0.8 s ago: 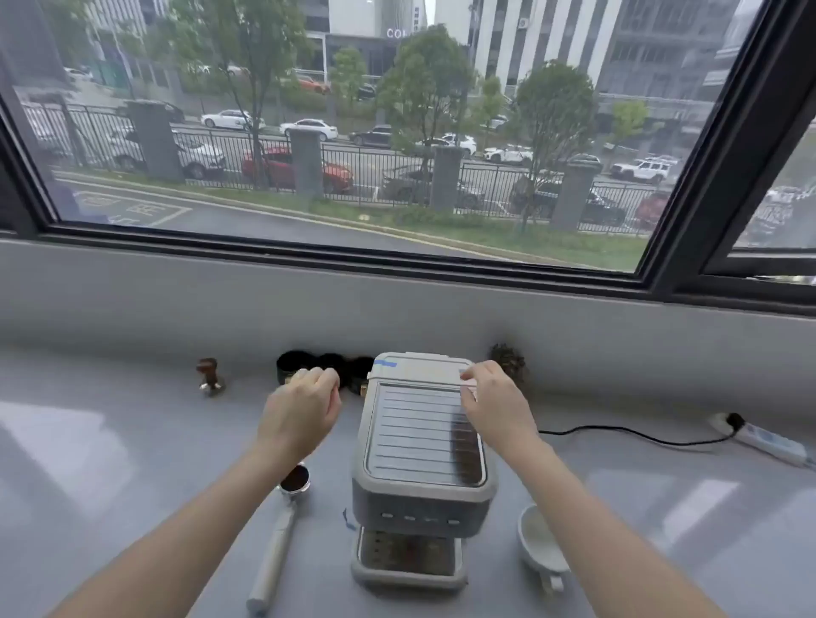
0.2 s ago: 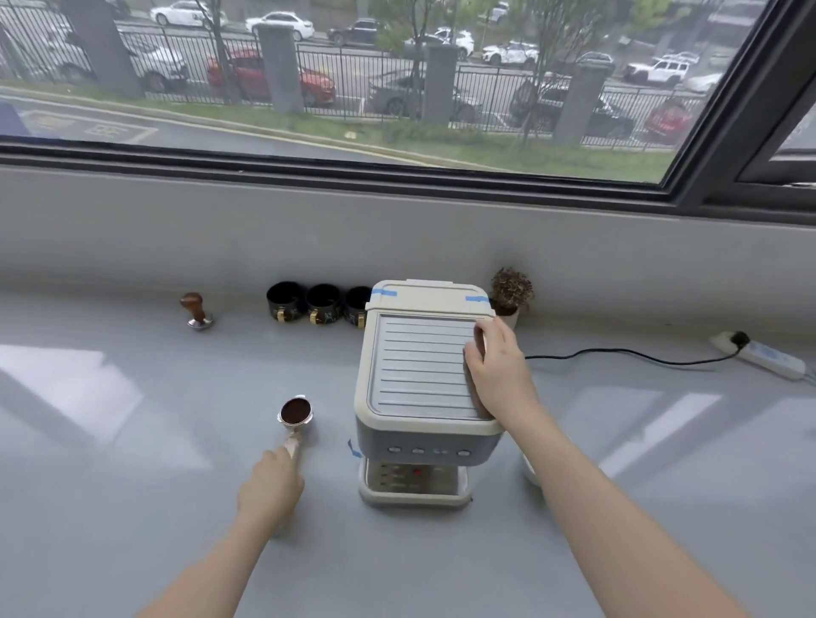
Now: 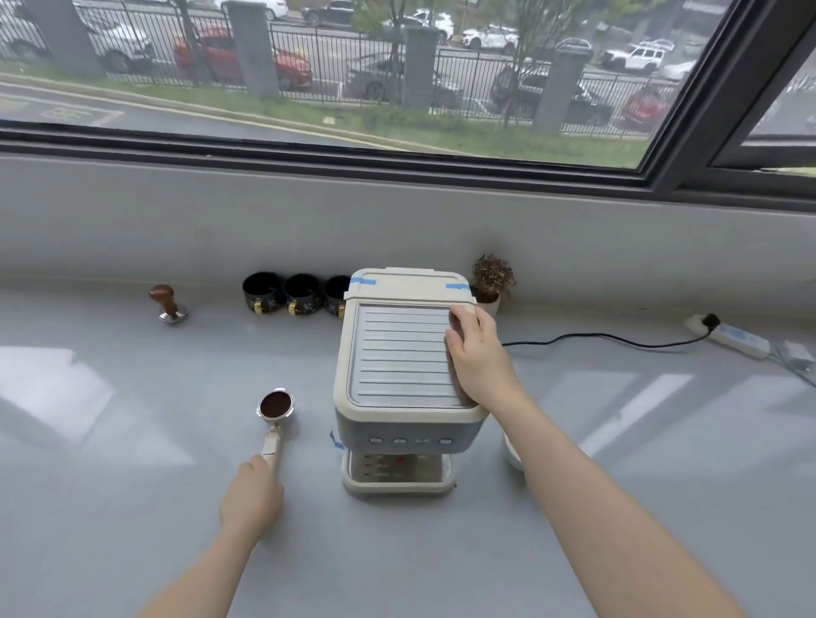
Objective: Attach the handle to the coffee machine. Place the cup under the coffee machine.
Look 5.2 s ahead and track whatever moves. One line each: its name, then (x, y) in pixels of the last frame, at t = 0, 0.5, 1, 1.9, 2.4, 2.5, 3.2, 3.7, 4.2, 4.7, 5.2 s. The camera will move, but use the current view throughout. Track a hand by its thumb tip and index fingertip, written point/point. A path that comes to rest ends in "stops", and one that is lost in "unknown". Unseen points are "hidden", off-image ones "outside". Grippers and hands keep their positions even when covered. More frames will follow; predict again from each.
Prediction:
portafilter with cream handle: (270, 452) (293, 472) (365, 480) (335, 448) (385, 478) (384, 479) (408, 481) (408, 488) stops
white cup: (511, 452) (511, 452) (511, 452) (511, 452) (511, 452) (511, 452) (511, 452) (511, 452) (537, 445) (518, 462) (425, 470)
left hand: (262, 483)/(258, 479) (280, 504)/(275, 499) (347, 509)/(352, 489) (334, 458)/(334, 458) (390, 509)/(389, 503) (393, 502)/(387, 502) (424, 496)/(421, 516) (377, 442)/(337, 376) (374, 450)/(364, 384) stops
right hand: (453, 325)/(452, 305) (450, 326)/(450, 305) (448, 327)/(450, 304) (448, 327)/(450, 305) (453, 325)/(452, 305) (454, 323)/(452, 304) (463, 329)/(452, 307) (470, 338)/(453, 320) (547, 464)/(559, 472) (525, 488)/(521, 496) (442, 464)/(437, 488)

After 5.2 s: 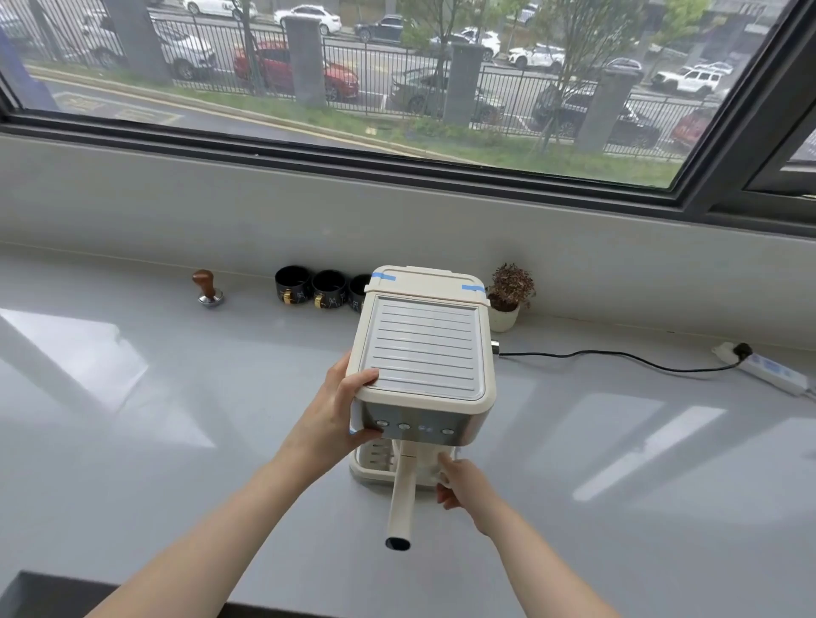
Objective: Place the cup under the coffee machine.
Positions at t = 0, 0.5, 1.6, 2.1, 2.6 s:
white cup: (426, 460) (405, 457) stops
right hand: (443, 457)/(435, 479) (423, 439)/(432, 472) (422, 427)/(467, 388) (426, 431)/(466, 388) (441, 430)/(469, 385)

